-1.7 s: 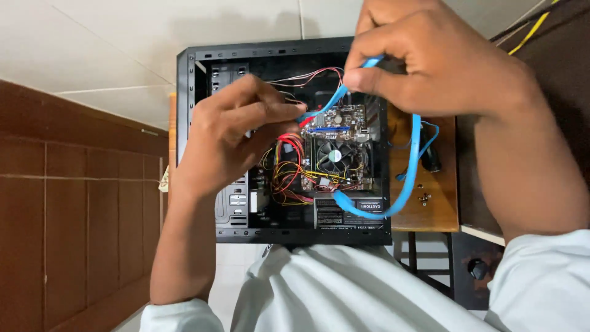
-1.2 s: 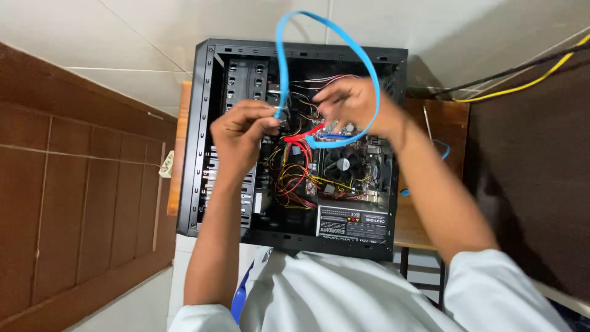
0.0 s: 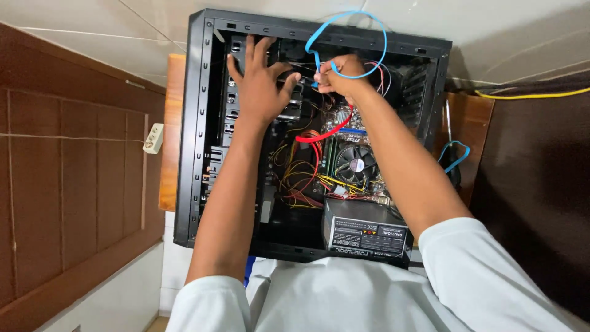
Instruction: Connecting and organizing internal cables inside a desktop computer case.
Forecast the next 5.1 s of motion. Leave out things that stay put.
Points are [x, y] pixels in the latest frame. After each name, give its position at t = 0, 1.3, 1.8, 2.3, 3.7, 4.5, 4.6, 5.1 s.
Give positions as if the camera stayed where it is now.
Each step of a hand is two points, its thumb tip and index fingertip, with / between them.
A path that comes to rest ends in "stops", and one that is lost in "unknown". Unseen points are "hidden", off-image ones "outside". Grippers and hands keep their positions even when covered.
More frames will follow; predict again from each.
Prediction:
blue SATA data cable: [355, 13] [383, 27] [381, 26] [384, 27] [382, 31] [318, 39] [319, 36] [314, 27]

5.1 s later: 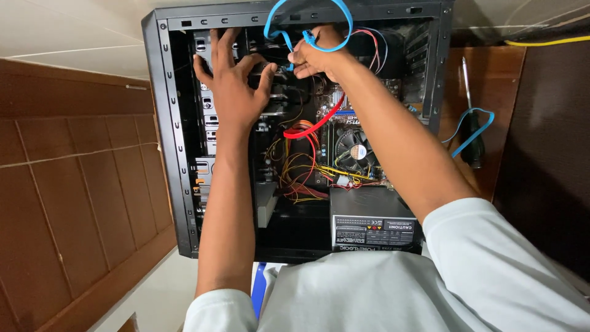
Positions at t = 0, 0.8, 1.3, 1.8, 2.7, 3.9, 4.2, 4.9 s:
blue SATA data cable: [288, 2] [279, 6] [253, 7] outside [332, 32] [328, 26] [328, 26] [339, 23]
left hand: [275, 64]/[269, 66] [275, 63]/[268, 65] [275, 62]/[269, 62] [259, 26]/[252, 1] [304, 39]/[286, 55] [275, 82]/[273, 60] stops
right hand: [288, 54]/[293, 54] [295, 61]/[298, 48] [290, 67]/[286, 68] [300, 73]/[291, 78] [304, 104]/[298, 100] [285, 54]/[290, 51] [286, 55]/[294, 51] [287, 58]/[305, 46]

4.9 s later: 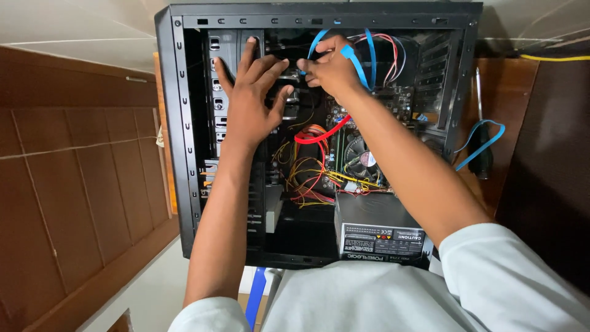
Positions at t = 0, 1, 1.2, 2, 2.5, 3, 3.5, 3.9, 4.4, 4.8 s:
blue SATA data cable: [355, 28] [352, 26] [352, 26] [342, 31] [335, 31] [344, 32] [354, 46] [332, 77] [327, 39] [305, 31]
left hand: [291, 86]/[289, 63] [288, 85]/[288, 64] [288, 86]/[287, 63] [289, 86]/[286, 62] [289, 86]/[286, 63] [294, 82]/[300, 69] [370, 106]/[380, 102] [353, 89]/[345, 81] [342, 55]/[367, 34] [330, 66]/[344, 64]
right hand: [299, 60]/[317, 49] [311, 85]/[312, 69] [322, 75]/[318, 80] [378, 72]/[377, 62] [356, 99]/[351, 84] [348, 104]/[348, 99] [398, 175]/[379, 166] [387, 146]/[379, 135] [374, 91]/[372, 79] [352, 79]/[355, 77]

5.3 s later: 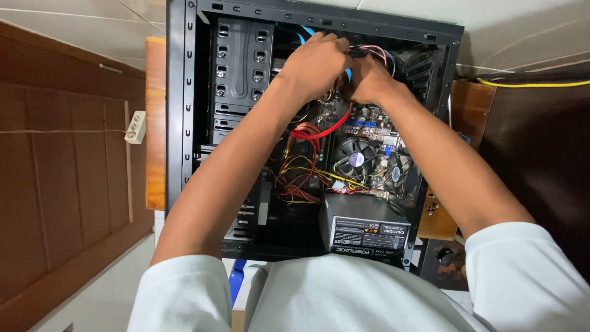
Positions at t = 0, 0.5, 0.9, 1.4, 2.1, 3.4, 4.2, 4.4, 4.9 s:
blue SATA data cable: [309, 30] [306, 30] [307, 29] [320, 30] [327, 34] [331, 31] stops
blue SATA data cable: [468, 142] [468, 142] [468, 142] [468, 142] [468, 142] outside [426, 256] [402, 264] [386, 246]
left hand: [330, 75]/[340, 73] [328, 74]/[337, 76] [332, 78]/[334, 79] [337, 90]/[335, 90] [319, 90]/[322, 91] [378, 233]/[389, 217] [286, 257]/[286, 257] [276, 251]/[277, 248] [297, 248]/[292, 234]
right hand: [342, 85]/[348, 86] [346, 87]/[352, 87] [344, 89]/[346, 86] [340, 93]/[345, 87] [351, 103]/[356, 73] [528, 187]/[529, 181] [499, 222]/[468, 222] [460, 236]/[420, 214] [402, 228]/[420, 183]

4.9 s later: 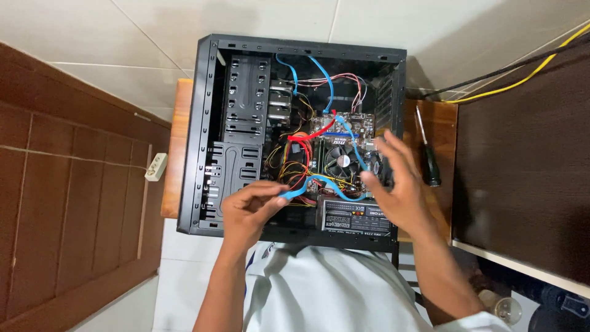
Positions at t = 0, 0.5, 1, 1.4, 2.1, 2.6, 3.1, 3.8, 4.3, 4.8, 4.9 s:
blue SATA data cable: [358, 197] [366, 176] [346, 126] [365, 157] [378, 141] [350, 145] [348, 145] [343, 149] [341, 129] [332, 122] [327, 119]
left hand: [285, 201]/[280, 188] [298, 138]/[297, 118] [263, 98]/[268, 87] [302, 88]/[314, 75] [263, 68]/[260, 41] [282, 93]/[250, 65] [280, 92]/[249, 66] stops
right hand: [366, 174]/[378, 142] [315, 135]/[322, 142] [301, 98]/[302, 94] [310, 92]/[311, 79] [306, 78]/[306, 77] [306, 107]/[307, 110] [303, 107]/[303, 109] [306, 105]/[296, 109] [340, 93]/[320, 86] [368, 118]/[365, 125] [382, 107]/[356, 107]

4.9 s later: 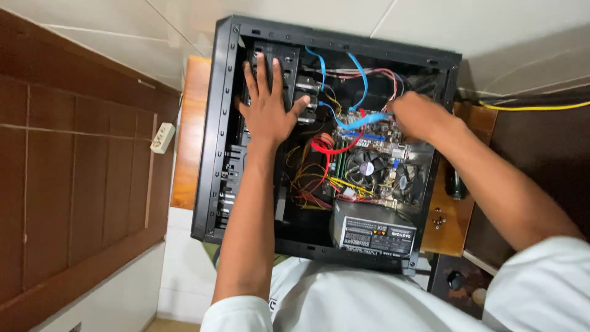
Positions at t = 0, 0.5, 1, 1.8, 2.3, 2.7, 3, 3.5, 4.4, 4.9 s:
blue SATA data cable: [356, 124] [356, 168] [345, 174] [339, 169] [371, 157] [363, 139] [367, 126] [368, 133] [367, 137] [368, 143]
left hand: [307, 97]/[276, 59] [308, 99]/[275, 64] [349, 120]/[355, 111] [339, 105]/[323, 75] [301, 92]/[304, 73] [298, 90]/[297, 70] [298, 89]/[295, 68] stops
right hand: [420, 118]/[389, 112] [398, 110]/[389, 116] [354, 135]/[354, 135] [337, 124]/[346, 90] [348, 105]/[349, 102] [345, 98]/[346, 97] [343, 97]/[346, 96] [347, 105]/[348, 95] [347, 102]/[345, 97] [346, 108]/[340, 98]

